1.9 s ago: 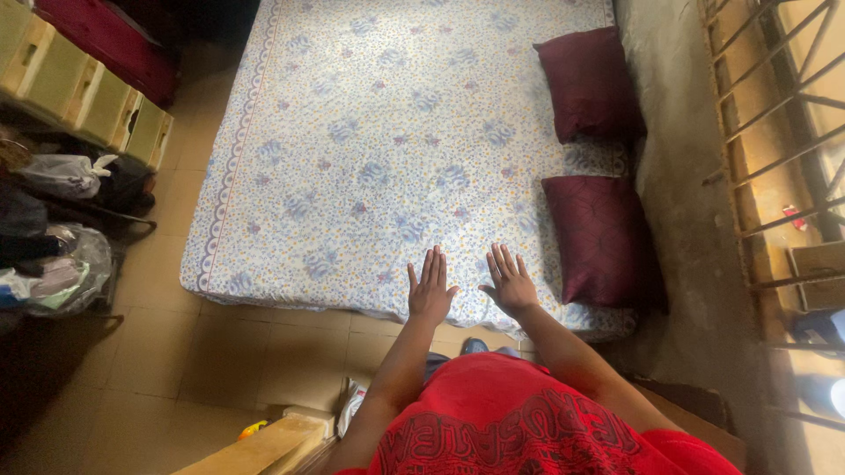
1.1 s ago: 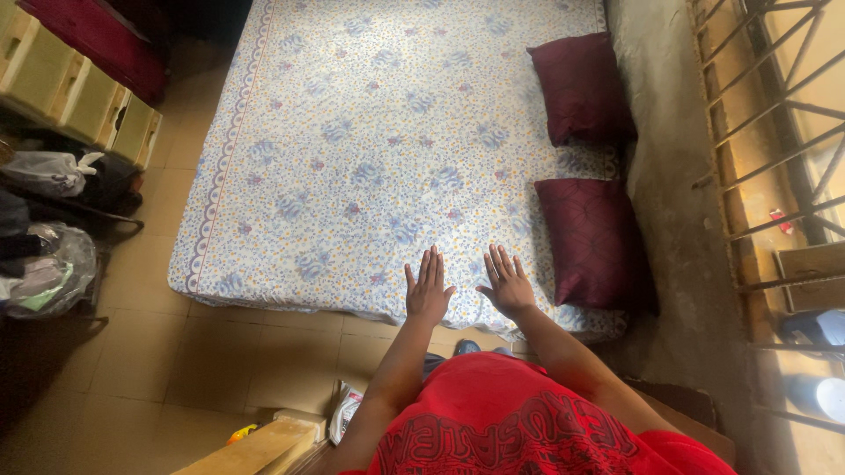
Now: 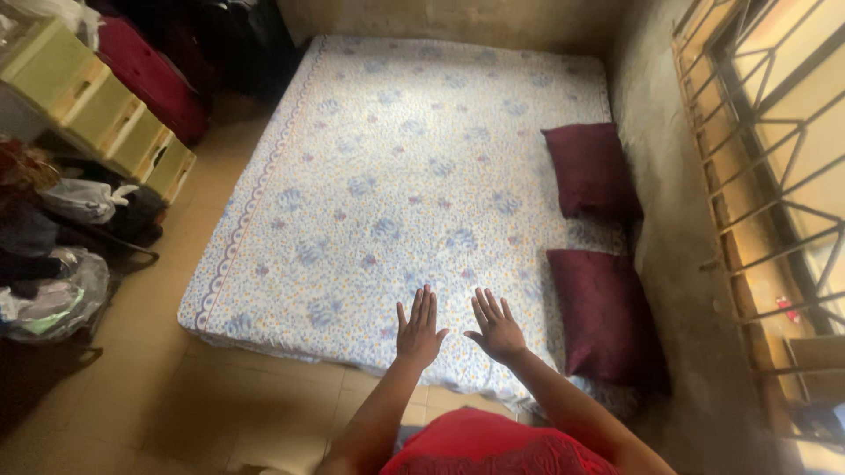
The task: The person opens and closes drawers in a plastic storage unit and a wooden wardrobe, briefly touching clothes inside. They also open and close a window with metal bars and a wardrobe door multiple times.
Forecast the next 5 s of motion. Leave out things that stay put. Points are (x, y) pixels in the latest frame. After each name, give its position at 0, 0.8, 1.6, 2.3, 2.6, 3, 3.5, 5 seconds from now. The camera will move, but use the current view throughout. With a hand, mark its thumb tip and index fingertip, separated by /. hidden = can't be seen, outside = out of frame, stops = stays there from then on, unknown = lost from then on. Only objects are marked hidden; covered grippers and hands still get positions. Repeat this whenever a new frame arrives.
left hand: (448, 329)/(431, 294) (343, 362)/(316, 283) (206, 246)/(186, 193) (66, 211)/(75, 176) outside outside (11, 100)/(19, 71) (48, 10)/outside
right hand: (465, 332)/(475, 295) (343, 359)/(336, 284) (200, 243)/(203, 197) (77, 213)/(90, 178) outside/(3, 184) outside (17, 101)/(37, 77) (92, 41)/(95, 52)

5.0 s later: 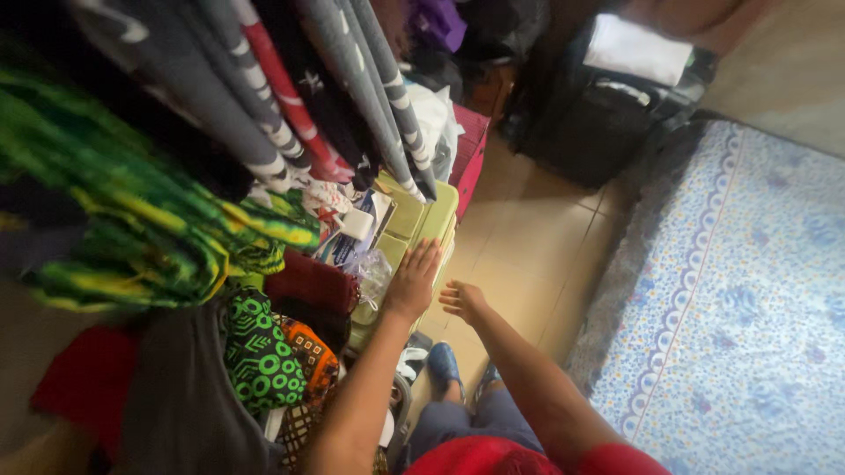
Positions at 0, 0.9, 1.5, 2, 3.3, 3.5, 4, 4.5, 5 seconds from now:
green plastic drawer with cream and pale pink clothes: (437, 264) (461, 284) (444, 274) stops
left hand: (430, 274)/(438, 249) (428, 256)/(440, 231) (421, 268)/(432, 243) (502, 328)/(500, 298) (487, 311)/(474, 297) (469, 328)/(461, 315) (456, 305)/(449, 294) (453, 301)/(442, 289) (457, 301)/(436, 290)
right hand: (450, 275)/(442, 282) (478, 253)/(450, 265) (549, 316)/(527, 320) (557, 349)/(524, 341) (516, 288)/(495, 295) (509, 285)/(496, 295) (487, 281)/(477, 289) stops

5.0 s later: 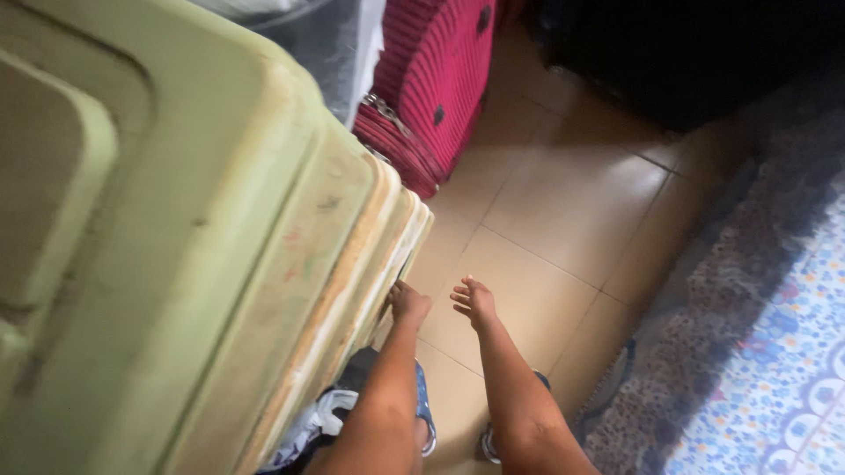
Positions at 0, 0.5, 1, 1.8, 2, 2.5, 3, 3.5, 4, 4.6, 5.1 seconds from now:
green plastic drawer with yellow patterned and dark clothes: (403, 270) (433, 307) (452, 309) stops
green plastic drawer with polka-dot clothes: (379, 280) (379, 280) (379, 280) (379, 280) (377, 282) (419, 281) (468, 301) stops
green plastic drawer with folded pink and white clothes: (345, 290) (345, 290) (345, 290) (345, 290) (345, 290) (345, 290) (345, 290) (345, 290) (314, 306) (252, 339) outside
left hand: (424, 296)/(392, 277) (487, 327)/(472, 313) (466, 321)/(453, 304) (415, 288)/(393, 278) (422, 296)/(407, 268) (470, 309)/(453, 279) (516, 352)/(505, 326) (381, 354)/(351, 328) (358, 366)/(318, 337) (361, 359)/(322, 325) (433, 405)/(383, 355)
right hand: (468, 276)/(461, 279) (488, 293)/(487, 299) (508, 304)/(497, 311) (410, 251)/(377, 270) (412, 248)/(381, 265) (476, 265)/(445, 277) (563, 305)/(531, 309) (480, 287)/(493, 286) (361, 252)/(345, 265) (381, 233)/(343, 263) (483, 299)/(437, 309)

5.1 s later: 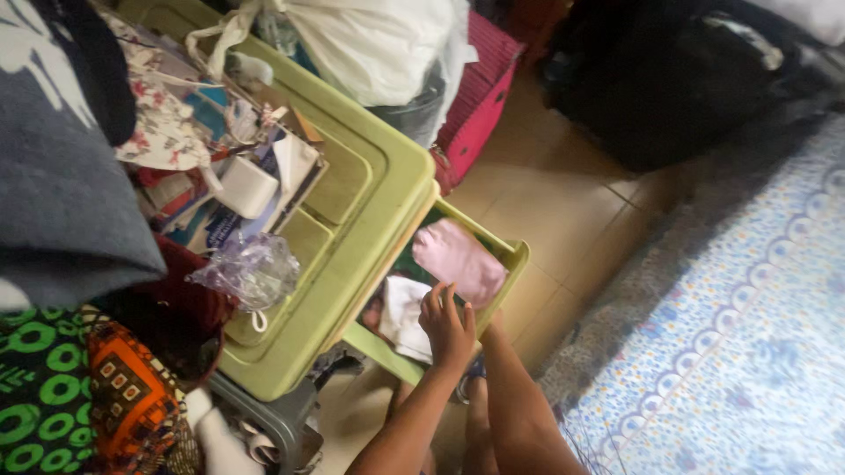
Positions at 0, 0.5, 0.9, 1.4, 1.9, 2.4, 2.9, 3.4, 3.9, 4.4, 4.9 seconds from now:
green plastic drawer with cream and pale pink clothes: (387, 271) (387, 271) (387, 271) (387, 271) (404, 284) (424, 316) (435, 390) stops
green plastic drawer with folded pink and white clothes: (436, 290) (461, 459) (461, 459) (461, 459) (461, 459) (461, 459) (461, 459) (461, 459) (461, 459) (461, 459) hidden
left hand: (469, 306)/(453, 284) (484, 350)/(466, 325) (451, 359)/(432, 328) (405, 384)/(381, 340) (389, 380)/(375, 334) (384, 393)/(368, 345) (378, 415)/(362, 366) outside/(354, 443) outside/(427, 466) outside (740, 436)/(770, 376)
right hand: (484, 276)/(456, 280) (577, 335)/(556, 335) (568, 300)/(553, 295) (430, 252)/(409, 259) (444, 247)/(395, 261) (504, 298)/(441, 290) (594, 376)/(533, 358) outside outside outside outside

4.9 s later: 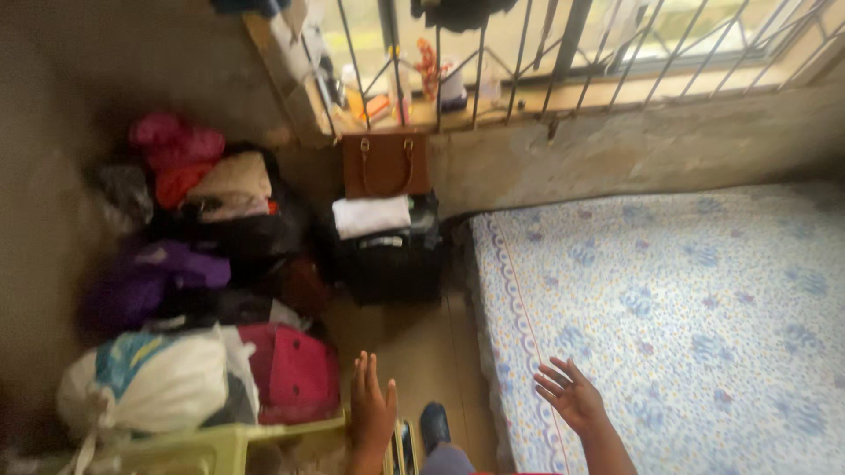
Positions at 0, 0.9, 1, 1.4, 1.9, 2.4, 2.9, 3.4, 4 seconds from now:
sheer white cloth: (611, 24) (611, 24) (611, 24) (611, 24) (640, 3) (584, 95) outside outside outside
left hand: (390, 381)/(370, 354) (446, 193)/(438, 166) (462, 178)/(455, 149) (498, 140)/(495, 111) (532, 76)/(536, 48) (553, 47)/(562, 32) outside (558, 8)/outside (615, 18)/outside
right hand: (569, 359)/(548, 358) (589, 221)/(574, 217) (602, 212)/(587, 208) (605, 127)/(597, 130) outside (579, 89)/(582, 90) outside outside (709, 4)/(710, 8)

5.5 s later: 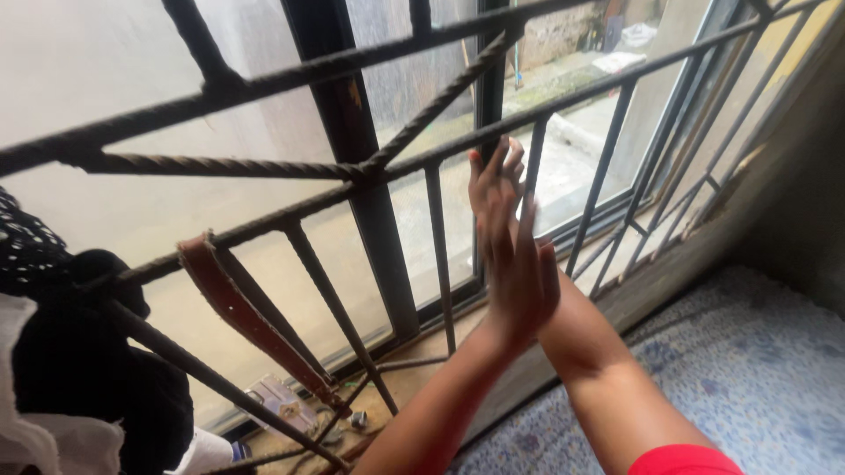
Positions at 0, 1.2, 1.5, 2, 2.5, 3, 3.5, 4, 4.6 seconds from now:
black-framed sliding window pane: (376, 172) (484, 160) (482, 143) (518, 146) (518, 146) (518, 146) (518, 146) (414, 155) (400, 159)
left hand: (544, 243)/(525, 203) (587, 151)/(564, 126) (582, 160)/(569, 134) (578, 158)/(577, 141) (594, 251)/(554, 199) (588, 197)/(572, 171) (562, 220)/(572, 213) (502, 167)/(493, 160) (509, 173)/(508, 170)
right hand: (475, 157)/(505, 141) (575, 141)/(628, 141) (579, 152)/(626, 155) (604, 259)/(568, 239) (724, 217)/(680, 233) (578, 218)/(575, 217) (552, 249)/(542, 234) (520, 160)/(552, 124) (504, 142)/(513, 113)

